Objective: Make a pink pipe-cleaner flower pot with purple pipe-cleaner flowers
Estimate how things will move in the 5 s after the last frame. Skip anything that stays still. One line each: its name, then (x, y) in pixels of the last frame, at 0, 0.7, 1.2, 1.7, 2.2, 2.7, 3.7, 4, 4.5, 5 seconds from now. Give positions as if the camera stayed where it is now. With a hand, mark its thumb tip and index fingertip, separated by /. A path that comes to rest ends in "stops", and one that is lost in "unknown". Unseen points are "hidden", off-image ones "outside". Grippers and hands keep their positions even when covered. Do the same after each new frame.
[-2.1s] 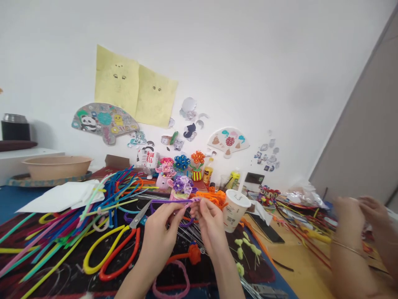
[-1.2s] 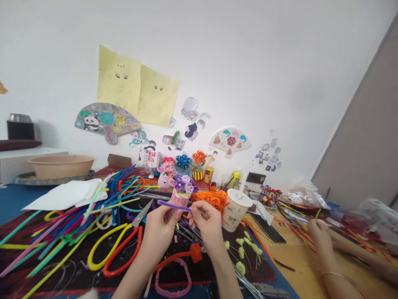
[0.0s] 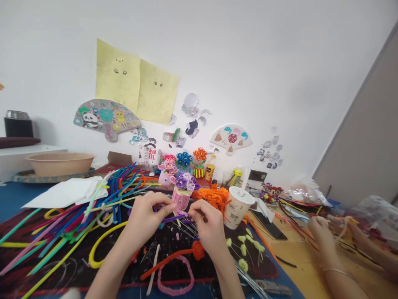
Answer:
purple pipe cleaner with pink strand: (177, 217) (186, 214) (188, 210) (187, 241) (186, 233) (187, 235) (179, 226) (179, 229) (188, 231) (187, 234)
left hand: (178, 206)/(175, 212) (183, 215)/(187, 211) (188, 214)/(186, 217) (198, 221)/(195, 228) (189, 216)/(189, 222) (193, 215)/(190, 223) (180, 209)/(181, 218) (178, 209)/(181, 215) (179, 212)/(184, 212) (60, 292)/(83, 268)
right hand: (193, 210)/(190, 220) (196, 207)/(194, 213) (192, 207)/(190, 207) (192, 213)/(195, 218) (190, 208)/(190, 214) (192, 206)/(186, 209) (183, 211)/(184, 213) (184, 210)/(184, 214) (184, 207)/(184, 215) (184, 209)/(185, 217)

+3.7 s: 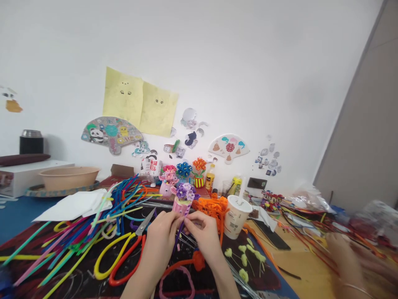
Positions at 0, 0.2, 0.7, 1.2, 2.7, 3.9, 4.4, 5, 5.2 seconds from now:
red and yellow handled scissors: (133, 241) (133, 241) (133, 241) (133, 241) (175, 230) (157, 222) (148, 219) (146, 219) (160, 226)
purple pipe cleaner with pink strand: (180, 235) (180, 238) (189, 239) (187, 242) (207, 214) (172, 222) (177, 221) (192, 200) (196, 201)
left hand: (180, 218)/(182, 227) (179, 218)/(182, 224) (180, 221)/(185, 222) outside/(91, 278) (180, 241)/(172, 239) (173, 224)/(158, 221) (157, 219)/(147, 222) (150, 222)/(139, 231) (167, 232)/(155, 229)
right hand: (184, 220)/(184, 222) (185, 219)/(184, 223) (185, 216)/(185, 224) (185, 218)/(186, 226) (202, 209)/(199, 209) (178, 226)/(169, 224) (180, 222)/(173, 220) (190, 199)/(187, 203) (196, 202)/(193, 206)

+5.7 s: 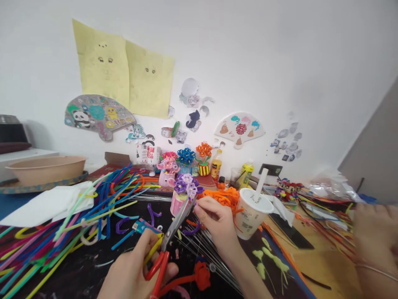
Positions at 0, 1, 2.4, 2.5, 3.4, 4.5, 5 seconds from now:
red and yellow handled scissors: (164, 248) (168, 249) (183, 226) (182, 227) (176, 231) (179, 230) (181, 224)
purple pipe cleaner with pink strand: (197, 203) (197, 204) (208, 196) (208, 196) (205, 197) (210, 198) (211, 194)
left hand: (170, 264)/(159, 255) (171, 253)/(160, 272) (192, 219)/(178, 232) (191, 220)/(175, 236) (187, 225)/(170, 243) (188, 228)/(174, 244) (189, 218)/(180, 241)
right hand: (196, 209)/(190, 211) (196, 208)/(189, 212) (208, 198)/(202, 195) (208, 199)/(201, 196) (206, 201)/(200, 206) (208, 199)/(202, 203) (199, 203)/(216, 181)

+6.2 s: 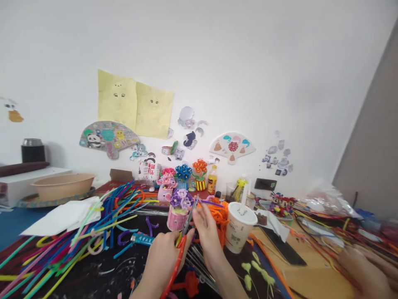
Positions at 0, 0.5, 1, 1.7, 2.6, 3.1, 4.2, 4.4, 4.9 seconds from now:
red and yellow handled scissors: (183, 238) (169, 228) (173, 228) (183, 234) (174, 227) (162, 221) (163, 220) (164, 219) (161, 222)
purple pipe cleaner with pink strand: (209, 203) (187, 187) (184, 191) (212, 199) (203, 191) (181, 184) stops
left hand: (188, 233)/(182, 252) (170, 230)/(169, 242) (175, 237)/(172, 246) (197, 237)/(181, 250) (178, 222)/(173, 239) (164, 219)/(162, 238) (171, 216)/(164, 236) (171, 216)/(166, 235) (169, 214)/(162, 240)
right hand: (195, 210)/(197, 202) (156, 264)/(158, 230) (158, 253)/(161, 233) (206, 206)/(198, 207) (187, 187)/(188, 190) (171, 185)/(169, 187) stops

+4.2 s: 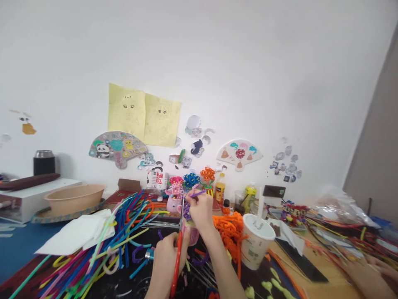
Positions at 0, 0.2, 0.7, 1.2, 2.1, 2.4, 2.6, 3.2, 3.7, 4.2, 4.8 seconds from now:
red and yellow handled scissors: (180, 235) (181, 234) (179, 238) (181, 237) (186, 241) (186, 240) (187, 240) (185, 241) (184, 240) (181, 241) (179, 251)
purple pipe cleaner with pink strand: (196, 194) (196, 194) (196, 194) (197, 194) (203, 194) (203, 193) (204, 194) (203, 194) (204, 193) (206, 193) (223, 219)
left hand: (189, 231)/(182, 252) (189, 231)/(184, 251) (187, 229)/(182, 258) (188, 233)/(183, 258) (192, 236)/(187, 261) (192, 236)/(188, 261) (191, 237)/(188, 261) (188, 238)/(185, 261) (188, 237)/(186, 258) (188, 233)/(188, 253) (186, 244)/(189, 259)
right hand: (189, 197)/(186, 199) (189, 197)/(185, 200) (188, 198)/(184, 200) (190, 199)/(187, 202) (194, 197)/(192, 199) (193, 197)/(192, 200) (193, 196)/(192, 200) (192, 196)/(192, 200) (194, 196)/(192, 199) (194, 196)/(195, 199) (203, 219)/(206, 215)

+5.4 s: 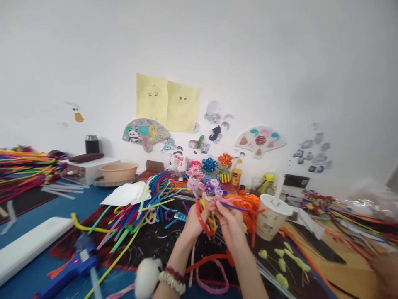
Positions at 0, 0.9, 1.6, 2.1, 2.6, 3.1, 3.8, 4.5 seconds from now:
red and yellow handled scissors: (200, 208) (196, 196) (206, 204) (206, 204) (207, 205) (206, 204) (203, 203) (196, 199)
purple pipe cleaner with pink strand: (230, 206) (231, 205) (227, 229) (228, 228) (223, 222) (225, 226) (216, 220) (213, 216)
left hand: (214, 203)/(216, 209) (216, 198)/(213, 205) (221, 212)/(215, 215) (222, 212)/(214, 215) (222, 214)/(214, 216) (222, 212)/(213, 215) (220, 211)/(211, 214) (210, 198)/(206, 211)
right hand: (218, 203)/(217, 199) (219, 201)/(216, 197) (221, 213)/(217, 219) (222, 214)/(217, 221) (219, 217)/(217, 218) (223, 213)/(227, 223) (215, 212)/(218, 217) (213, 212)/(214, 217)

